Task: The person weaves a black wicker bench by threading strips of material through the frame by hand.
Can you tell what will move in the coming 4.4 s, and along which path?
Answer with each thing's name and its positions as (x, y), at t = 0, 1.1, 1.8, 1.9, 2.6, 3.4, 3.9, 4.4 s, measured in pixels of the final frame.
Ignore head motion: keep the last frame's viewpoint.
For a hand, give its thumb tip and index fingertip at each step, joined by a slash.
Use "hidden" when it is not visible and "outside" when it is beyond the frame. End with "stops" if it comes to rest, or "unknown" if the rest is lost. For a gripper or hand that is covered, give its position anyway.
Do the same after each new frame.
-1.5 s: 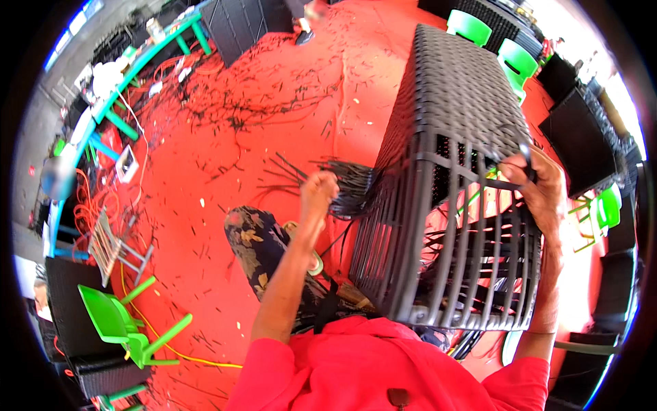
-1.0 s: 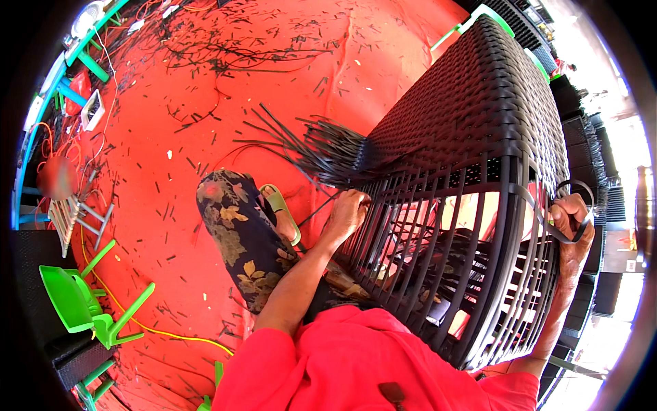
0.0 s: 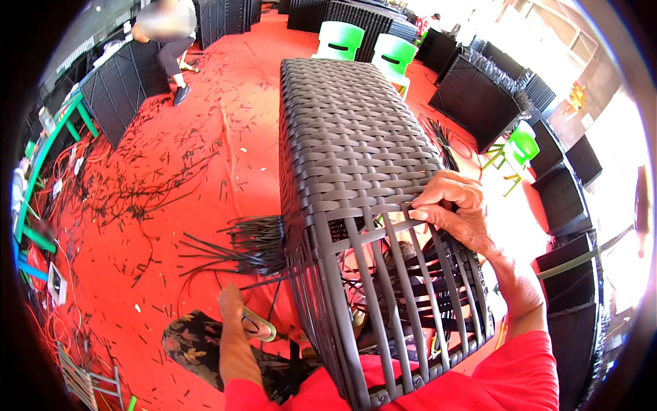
black wicker bench: (364, 216) (379, 215) (369, 205) (367, 205) (369, 211) (374, 215) stops
black wicker strip: (370, 234) (361, 206) (382, 202) (382, 202) hidden hidden hidden hidden
black wicker strip: hidden hidden hidden hidden (431, 217) (492, 179) (366, 207) (326, 205)
left hand: (233, 289)/(232, 289) (338, 214)/(331, 182) (337, 207)/(333, 183) (337, 208)/(333, 185) (342, 219)/(336, 192) (482, 186)/(469, 193) (455, 139)/(431, 178) (454, 127)/(433, 173)
right hand: (416, 214)/(420, 206) (407, 201)/(410, 190) (424, 222)/(404, 218) (419, 223)/(399, 218) (431, 228)/(421, 235) (525, 174)/(503, 194) (451, 232)/(451, 232) (470, 293)/(466, 290)

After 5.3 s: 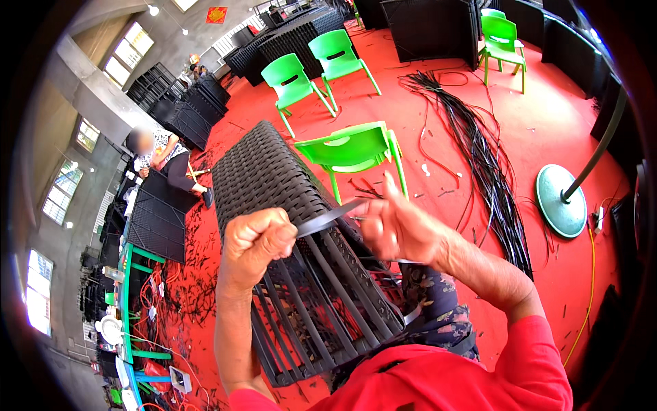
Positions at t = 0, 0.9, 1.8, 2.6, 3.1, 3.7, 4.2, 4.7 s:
black wicker bench: (303, 247) (303, 247) (303, 247) (303, 247) (303, 247) (296, 249) (286, 252) (290, 251)
black wicker strip: (323, 219) (310, 219) (275, 178) (259, 163) (295, 152) (320, 226) (295, 239) (294, 248)
left hand: (285, 222)/(285, 243) (243, 178)/(256, 203) (255, 185)/(274, 169) (310, 159)/(321, 161) (298, 238)/(294, 223) (312, 252)/(308, 237) (266, 240)/(270, 240) (291, 273)/(282, 259)
right hand: (393, 172)/(353, 211) (568, 247)/(566, 249) (329, 179)/(293, 162) (288, 162)/(271, 146) (342, 137)/(331, 140) (338, 218)/(329, 206) (314, 214)/(314, 207) (302, 242)/(324, 241)

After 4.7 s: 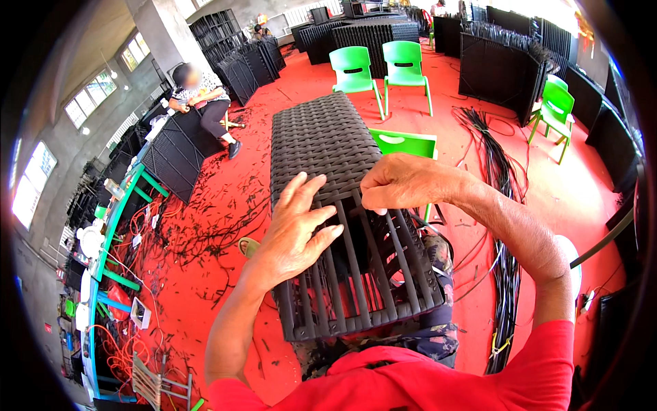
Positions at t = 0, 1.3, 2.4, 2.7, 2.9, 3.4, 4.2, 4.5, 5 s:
black wicker bench: (341, 211) (347, 206) (356, 205) (359, 203) (361, 204) (362, 213) stops
black wicker strip: (354, 206) (320, 216) (300, 226) (304, 222) (300, 227) (284, 228) (251, 256) (228, 245) (291, 242)
left hand: (335, 231)/(329, 215) (310, 235)/(309, 218) (280, 247)/(280, 235) (283, 247)/(283, 234) (282, 245)/(284, 228) (267, 228)/(271, 236) (234, 254)/(241, 259) (234, 251)/(250, 250) (301, 261)/(325, 238)
right hand: (367, 202)/(382, 209) (330, 214)/(346, 215) (309, 214)/(325, 223) (316, 212)/(329, 221) (311, 219)/(324, 229) (300, 221)/(309, 214) (231, 260)/(239, 249) (231, 238)/(240, 235) (266, 232)/(276, 226)

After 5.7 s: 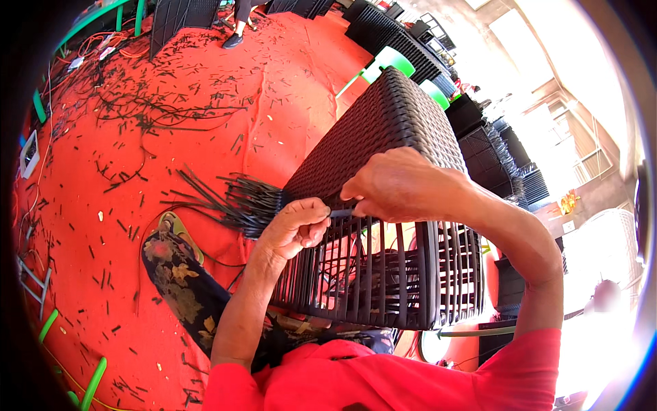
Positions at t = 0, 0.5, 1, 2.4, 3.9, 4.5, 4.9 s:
black wicker strip: (342, 213) (368, 221) (350, 223) (321, 233) (313, 237) (328, 241) (328, 240)
left hand: (320, 205)/(319, 219) (355, 230)/(372, 225) (336, 226)/(333, 232) (309, 235)/(307, 242) (307, 232)/(306, 240) (327, 246)/(332, 249) (327, 243)/(330, 248)
right hand: (365, 212)/(359, 199) (382, 204)/(384, 199) (362, 205)/(361, 204) (334, 212)/(343, 210) (321, 238)/(328, 240) (336, 242)/(338, 238) (335, 237)/(338, 235)

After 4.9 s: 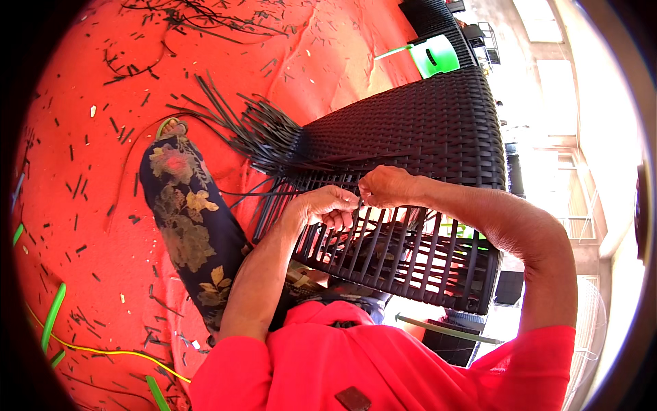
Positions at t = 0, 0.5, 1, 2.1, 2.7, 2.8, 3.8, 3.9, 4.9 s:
black wicker bench: (400, 190) (400, 190) (440, 182) (422, 192) (377, 160) (372, 159) (329, 118) (323, 118) (491, 236)
black wicker strip: (359, 200) (355, 199) (330, 182) (343, 195) (442, 214) (441, 214) (461, 218) (461, 220) (521, 230)
left hand: (356, 202)/(357, 209) (352, 196)/(350, 202) (316, 175)/(316, 179) (328, 206)/(334, 193) (320, 205)/(326, 200) (319, 203)/(325, 198) (268, 157)/(282, 148) (260, 146)/(275, 135) (526, 234)/(518, 222)
right hand: (370, 200)/(372, 198) (360, 201)/(364, 195) (496, 223)/(502, 198) (498, 256)/(499, 219) (489, 240)/(484, 227) (485, 239)/(480, 226) (455, 241)/(448, 236) (464, 228)/(452, 229) (514, 242)/(513, 235)

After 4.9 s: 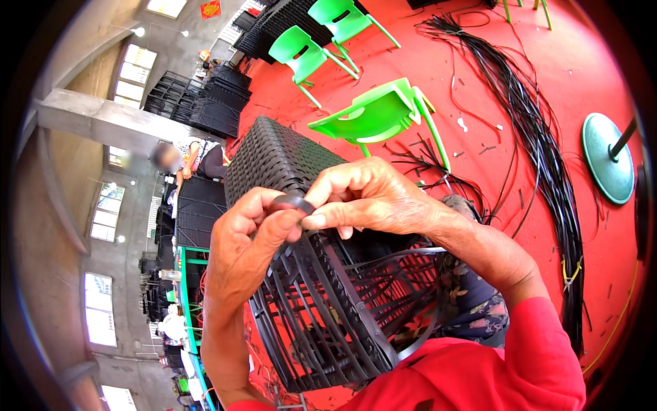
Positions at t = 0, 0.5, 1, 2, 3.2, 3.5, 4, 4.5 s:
black wicker bench: (323, 257) (323, 257) (323, 257) (293, 262) (292, 263) (294, 260) (289, 260) (275, 278)
black wicker strip: (293, 202) (301, 227) (281, 215) (289, 271) (252, 282) (242, 294) (261, 265) (279, 256)
left hand: (283, 208)/(289, 203) (277, 225)/(273, 226) (245, 209)/(238, 205) (262, 276)/(255, 268) (218, 299)/(214, 291) (229, 313)/(209, 293) (230, 269)/(234, 259) (250, 269)/(260, 256)
right hand: (317, 220)/(307, 219) (327, 237)/(325, 227) (326, 224)/(327, 224) (322, 206)/(319, 228) (326, 204)/(324, 221) (323, 206)/(322, 220) (324, 205)/(323, 225) (302, 225)/(301, 214)

